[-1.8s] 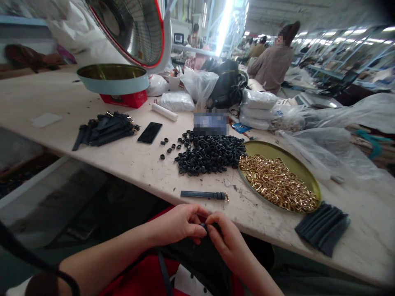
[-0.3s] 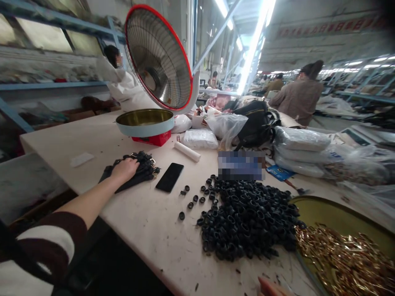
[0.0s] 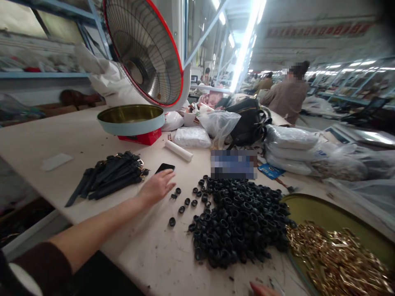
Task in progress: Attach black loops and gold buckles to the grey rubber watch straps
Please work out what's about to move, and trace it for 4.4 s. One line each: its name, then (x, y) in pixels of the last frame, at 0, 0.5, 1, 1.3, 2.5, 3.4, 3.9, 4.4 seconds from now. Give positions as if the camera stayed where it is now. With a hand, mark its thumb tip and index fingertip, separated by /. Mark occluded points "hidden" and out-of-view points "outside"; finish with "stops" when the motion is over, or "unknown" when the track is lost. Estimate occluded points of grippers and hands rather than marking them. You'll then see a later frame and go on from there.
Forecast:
bundle of plain grey straps: outside outside outside outside hidden (177, 216) stops
heap of black loops: (239, 220) (238, 222) (251, 218) (255, 231) (249, 231) stops
small black loop: hidden hidden hidden hidden hidden (270, 292) outside outside
left hand: (173, 182)/(174, 173) (216, 191)/(212, 186) (219, 203)/(213, 194) (224, 223)/(214, 207) outside/(226, 279) (182, 205)/(178, 203) (184, 202)/(178, 201) (184, 211)/(182, 213)

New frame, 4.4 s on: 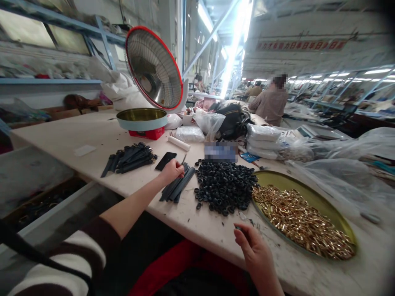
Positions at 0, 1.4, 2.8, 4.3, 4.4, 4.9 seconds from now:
grey rubber watch strap: (183, 162) (218, 232) (227, 234) (225, 215) (223, 214) (222, 218)
left hand: (185, 169)/(184, 172) (218, 234)/(213, 239) (226, 236)/(229, 232) (231, 221)/(227, 225) (228, 221)/(225, 225) (224, 221)/(221, 228)
right hand: (235, 230)/(233, 225) (230, 230)/(229, 238) (228, 225)/(230, 237) (235, 221)/(228, 219) (231, 221)/(225, 217) (228, 219)/(226, 216)

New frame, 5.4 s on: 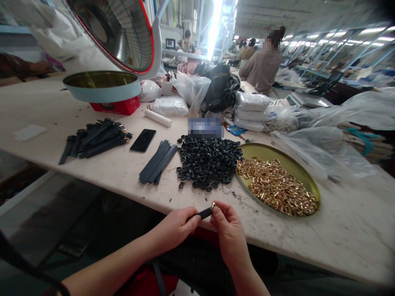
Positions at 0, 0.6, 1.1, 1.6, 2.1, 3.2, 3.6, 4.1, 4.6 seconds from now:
grey rubber watch strap: (201, 215) (201, 227) (199, 216) (199, 208) (195, 202) (193, 209) (196, 208) (196, 217) (198, 233)
gold buckle: (214, 206) (200, 223) (199, 216) (199, 206) hidden (196, 206) (200, 207) (206, 216) (215, 225)
small black loop: hidden hidden hidden hidden (215, 189) (202, 208) (204, 211) (203, 220) hidden
left hand: (201, 217)/(197, 230) (200, 232)/(198, 237) (200, 222)/(197, 226) (204, 211)/(203, 206) (198, 203)/(198, 209) (197, 213)/(200, 204) (202, 211)/(199, 202) (203, 218)/(197, 219) (203, 240)/(200, 235)
right hand: (214, 208)/(214, 203) (203, 228)/(202, 227) (205, 218)/(203, 220) (209, 204)/(206, 211) (215, 192)/(215, 191) (209, 207)/(205, 211) (206, 206)/(204, 209) (202, 223)/(205, 222) (207, 224)/(212, 219)

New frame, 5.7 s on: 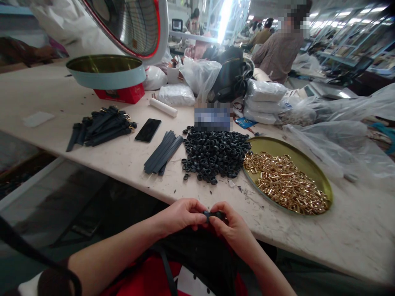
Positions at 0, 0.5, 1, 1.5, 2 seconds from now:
grey rubber watch strap: (206, 215) (208, 217) (213, 228) (204, 194) (208, 191)
left hand: (208, 219)/(208, 217) (209, 223)/(211, 218) (213, 233)/(214, 239) (177, 155)/(173, 153) (190, 173)/(193, 174)
right hand: (210, 216)/(210, 215) (215, 216)/(209, 212) (221, 229)/(214, 221) (226, 193)/(226, 192) (233, 195)/(237, 184)

